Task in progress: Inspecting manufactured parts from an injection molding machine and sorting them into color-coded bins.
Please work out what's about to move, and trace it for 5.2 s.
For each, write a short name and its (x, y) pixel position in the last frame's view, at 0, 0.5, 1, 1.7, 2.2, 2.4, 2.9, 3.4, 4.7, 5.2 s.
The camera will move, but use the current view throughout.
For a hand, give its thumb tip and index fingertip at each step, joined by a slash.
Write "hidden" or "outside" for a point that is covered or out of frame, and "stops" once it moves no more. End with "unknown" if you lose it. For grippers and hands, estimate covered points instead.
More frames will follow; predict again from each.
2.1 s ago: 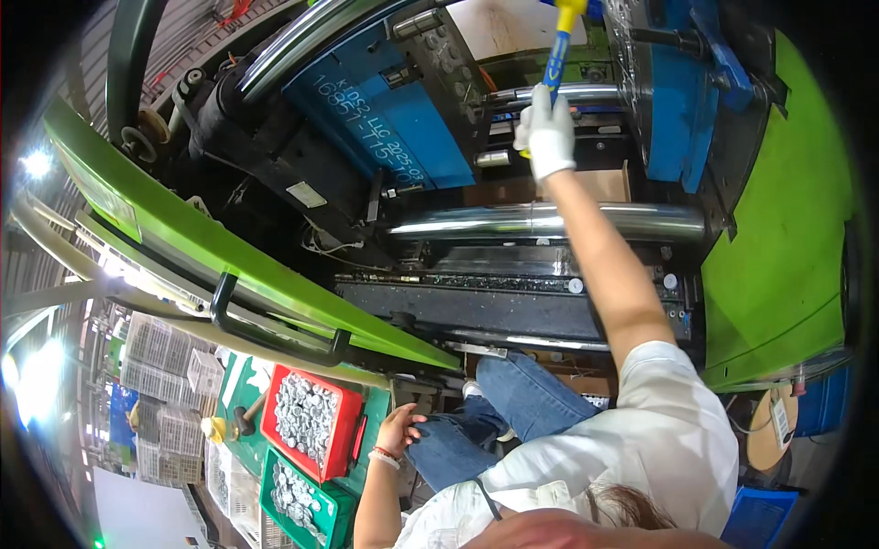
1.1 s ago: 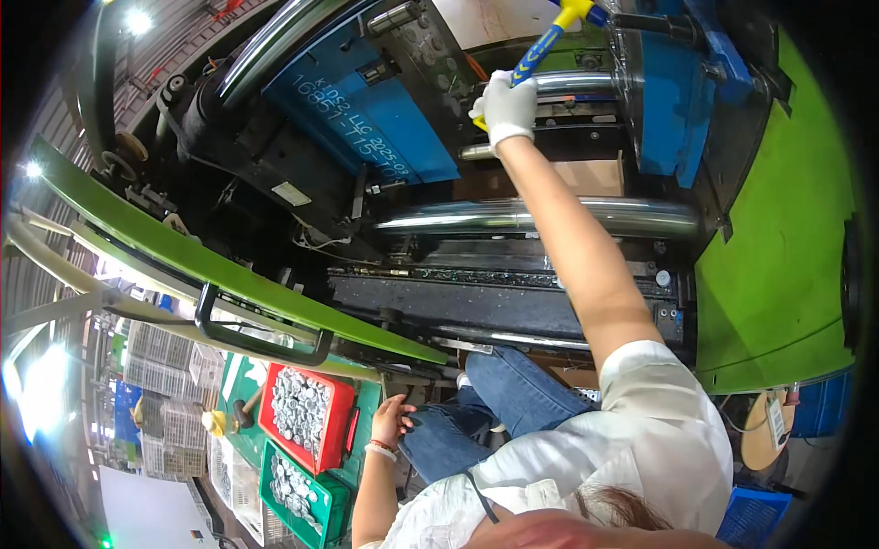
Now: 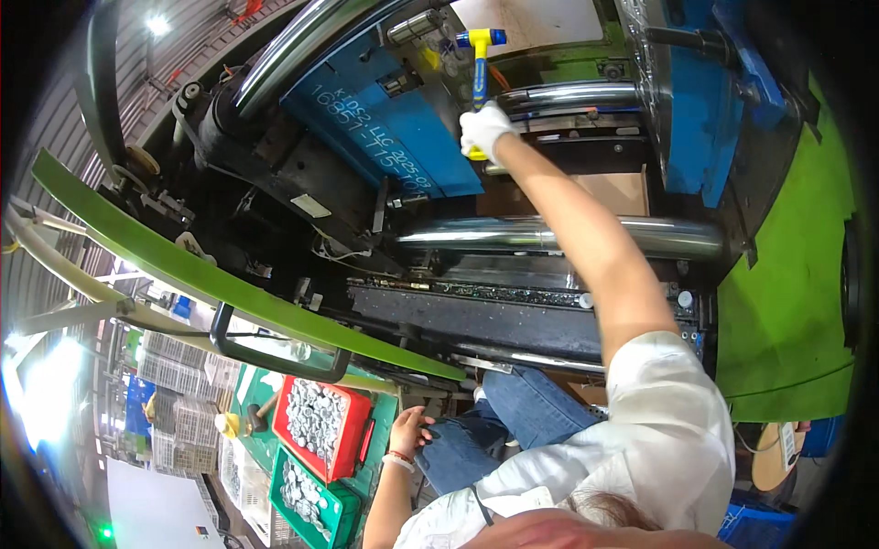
yellow and blue mallet: (479, 82) (479, 68) (489, 67) (577, 80) (554, 95) (500, 114) (527, 106) (515, 86) (484, 66) (485, 87)
right hand: (463, 114)/(466, 112) (478, 112)/(482, 108) (490, 106)/(495, 110) (540, 105)/(540, 111) (517, 124)/(524, 124) (503, 153)/(509, 154) (522, 142)/(527, 145) (520, 124)/(526, 130) (479, 103)/(484, 107) (494, 127)/(502, 130)

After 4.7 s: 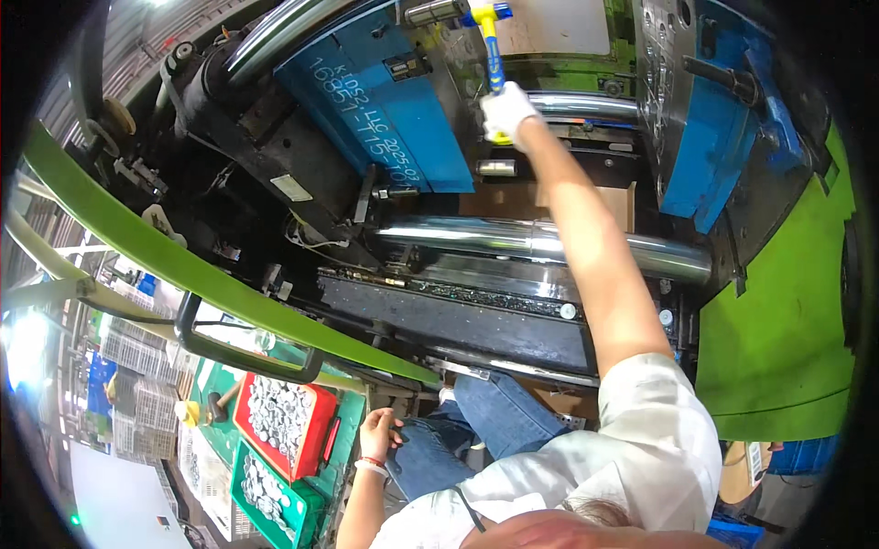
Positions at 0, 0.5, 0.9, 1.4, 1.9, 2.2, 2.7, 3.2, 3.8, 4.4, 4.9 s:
yellow and blue mallet: (493, 63) (493, 85) (538, 132) (530, 136) (520, 111) (576, 90) (577, 96) (577, 100) (539, 146) (560, 119) (502, 139)
right hand: (481, 100)/(486, 105) (496, 127)/(502, 131) (504, 156)/(511, 155) (505, 164)/(514, 161) (505, 131)/(508, 135) (549, 112)/(548, 119) (546, 115)/(549, 121) (541, 115)/(538, 125) (511, 170)/(513, 180) (534, 127)/(538, 131) (484, 166)/(490, 178)

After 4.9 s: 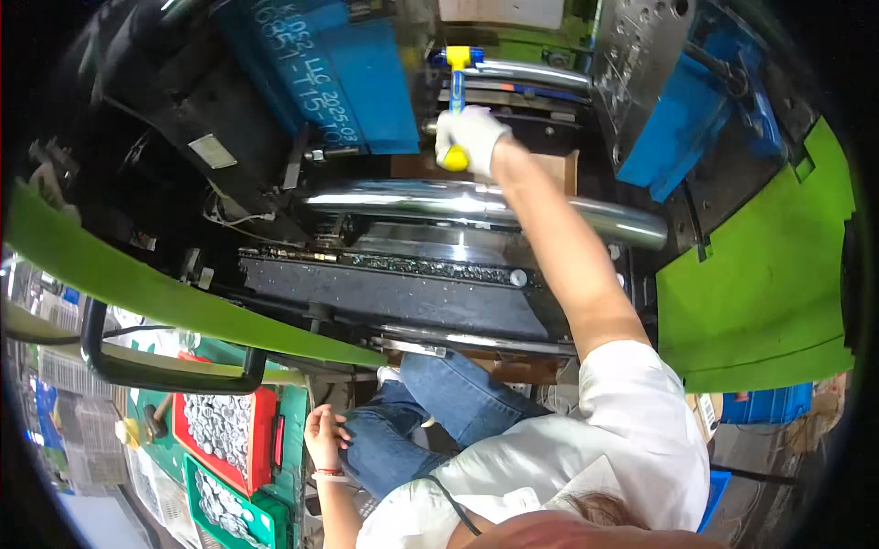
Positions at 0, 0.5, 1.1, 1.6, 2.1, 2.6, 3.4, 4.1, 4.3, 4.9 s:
yellow and blue mallet: (457, 96) (462, 91) (495, 47) (504, 110) (594, 373) (620, 441) (612, 465) hidden hidden hidden
green sliding safety door with black handle: (117, 291) (117, 291) (117, 291) (117, 291) (132, 274) (212, 292) (643, 284) (502, 121) (452, 232) (420, 241)
left hand: (325, 410)/(329, 407) (325, 410)/(329, 408) (327, 409)/(331, 406) (294, 409)/(298, 406) (184, 314)/(175, 290) (231, 306)/(200, 265) (710, 428)/(710, 405) (718, 434)/(723, 404) (707, 461)/(726, 417) (363, 438)/(358, 431)
right hand: (434, 125)/(441, 136) (440, 115)/(442, 115) (473, 72)/(475, 78) (470, 140)/(478, 141) (563, 379)/(565, 365) (610, 445)/(609, 448) (598, 464)/(601, 470) (626, 459)/(636, 455) (613, 418)/(617, 409) (521, 372)/(522, 363)

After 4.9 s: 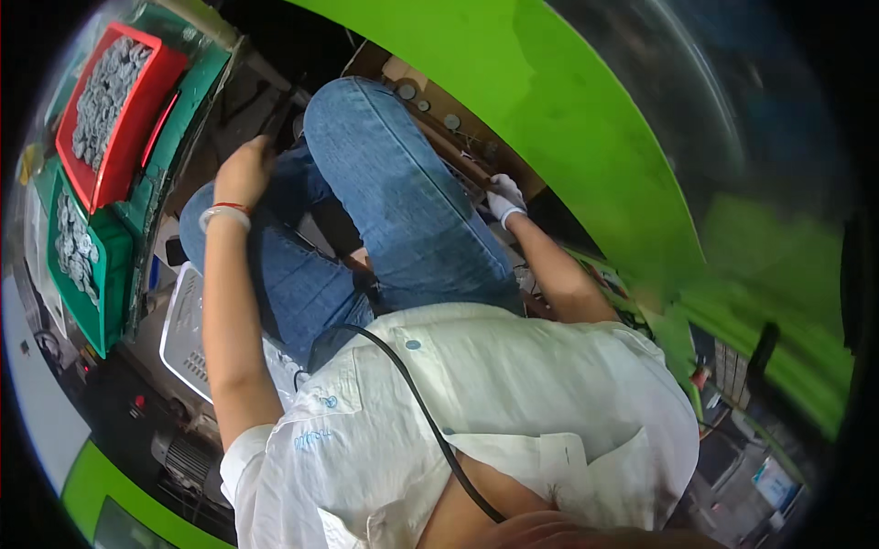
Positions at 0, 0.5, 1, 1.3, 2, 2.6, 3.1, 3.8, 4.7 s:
left hand: (270, 154)/(268, 144) (310, 145)/(312, 136) (309, 147)/(313, 131) (311, 146)/(315, 136) (306, 173)/(308, 168) (290, 186)/(292, 177) (293, 181)/(295, 174) (298, 168)/(297, 167) (220, 281)/(172, 270)
right hand: (488, 186)/(492, 179) (472, 169)/(471, 167) (544, 337)/(544, 332) (525, 414)/(527, 412) (454, 130)/(454, 128) (466, 116)/(474, 119) (417, 100)/(426, 99) (414, 101)/(421, 92) (177, 241)/(176, 251)

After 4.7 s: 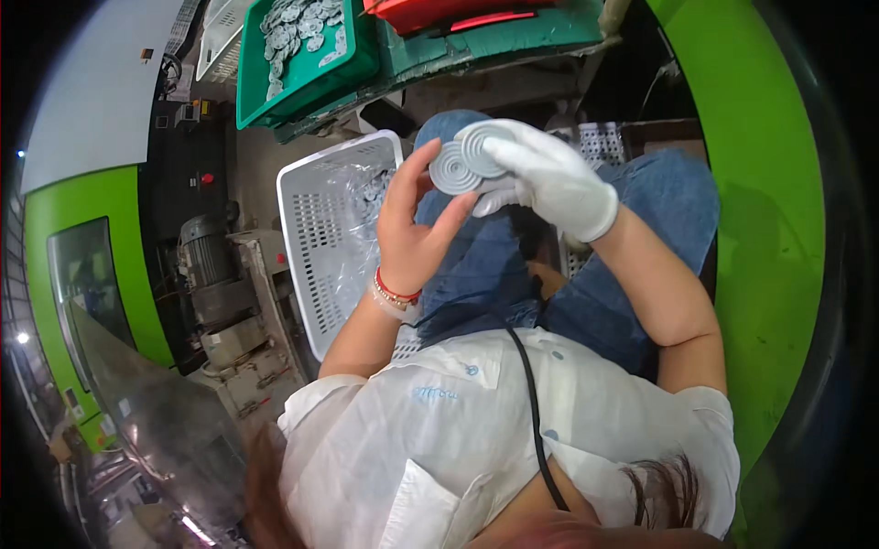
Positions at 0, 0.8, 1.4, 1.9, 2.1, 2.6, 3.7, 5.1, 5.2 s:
pair of large gray ribbed discs: (470, 158) (468, 162) (423, 229) (402, 275) hidden hidden hidden hidden hidden
left hand: (472, 202)/(438, 147) (472, 206)/(421, 147) (405, 191)/(420, 199) (404, 275)/(403, 276) (396, 298)/(384, 280) (377, 330)/(379, 317) (429, 125)/(431, 109) stops
right hand: (492, 141)/(464, 140) (548, 98)/(463, 129) (468, 207)/(446, 156) (533, 166)/(516, 126) (656, 221)/(656, 192) (660, 312)/(662, 310) (665, 266)/(671, 284) (651, 209)/(654, 218) (651, 195)/(655, 204)

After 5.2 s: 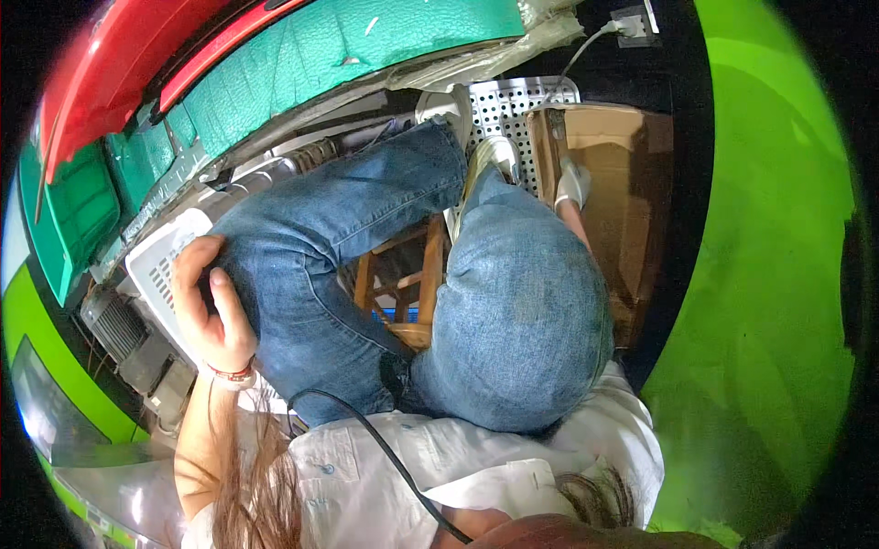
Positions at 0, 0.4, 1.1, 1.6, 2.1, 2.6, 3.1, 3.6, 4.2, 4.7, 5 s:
handful of small gray round parts: hidden hidden hidden hidden (413, 510) (225, 406) (240, 229) hidden hidden hidden hidden
thin brass rod: hidden (57, 134) (57, 134) (57, 134) (57, 134) (57, 134) (57, 134) (57, 134) (90, 56) hidden hidden
left hand: (214, 273)/(212, 246) (215, 273)/(214, 246) (219, 272)/(219, 247) (227, 258)/(225, 239) (232, 417)/(241, 378) (203, 347)/(205, 359) (218, 243)/(232, 222) (274, 252)/(264, 243) unknown
right hand: (570, 161)/(575, 168) (562, 117)/(564, 123) (554, 113)/(557, 122) (562, 163)/(551, 166) (383, 482)/(359, 510) (221, 449)/(184, 439) (206, 259)/(211, 222) (235, 312)/(234, 286) (238, 302)/(241, 272) (191, 257)/(210, 189) (213, 261)/(224, 193)

